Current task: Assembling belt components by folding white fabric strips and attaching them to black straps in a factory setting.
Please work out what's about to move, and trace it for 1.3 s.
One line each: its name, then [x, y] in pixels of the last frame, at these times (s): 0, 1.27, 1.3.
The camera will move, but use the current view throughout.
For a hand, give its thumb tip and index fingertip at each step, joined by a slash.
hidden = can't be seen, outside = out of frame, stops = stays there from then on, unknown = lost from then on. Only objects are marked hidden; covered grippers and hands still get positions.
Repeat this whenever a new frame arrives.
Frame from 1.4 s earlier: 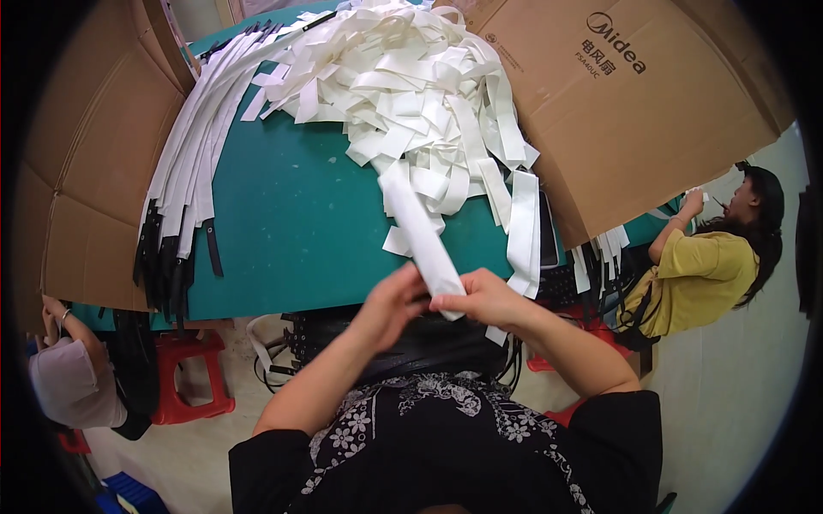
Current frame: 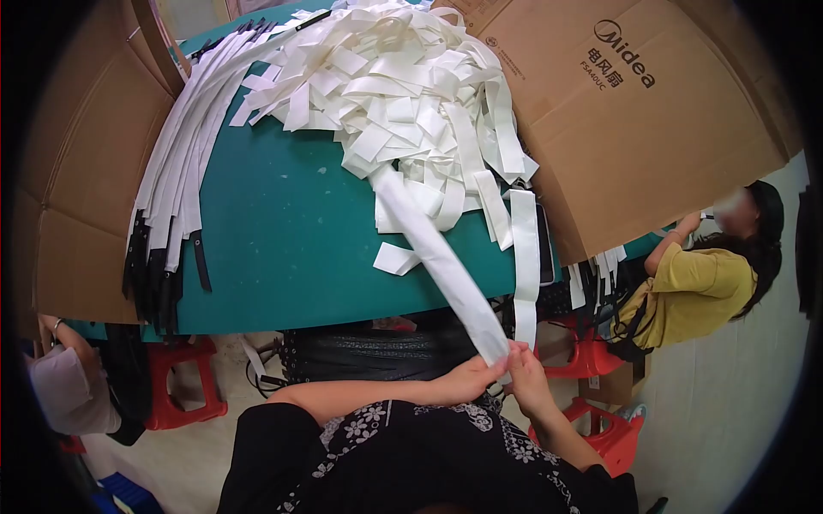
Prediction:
left hand: [508, 359]/[521, 343] [480, 284]/[481, 278] [481, 290]/[484, 286]
right hand: [512, 349]/[500, 346] [527, 344]/[525, 333] [530, 349]/[528, 344]

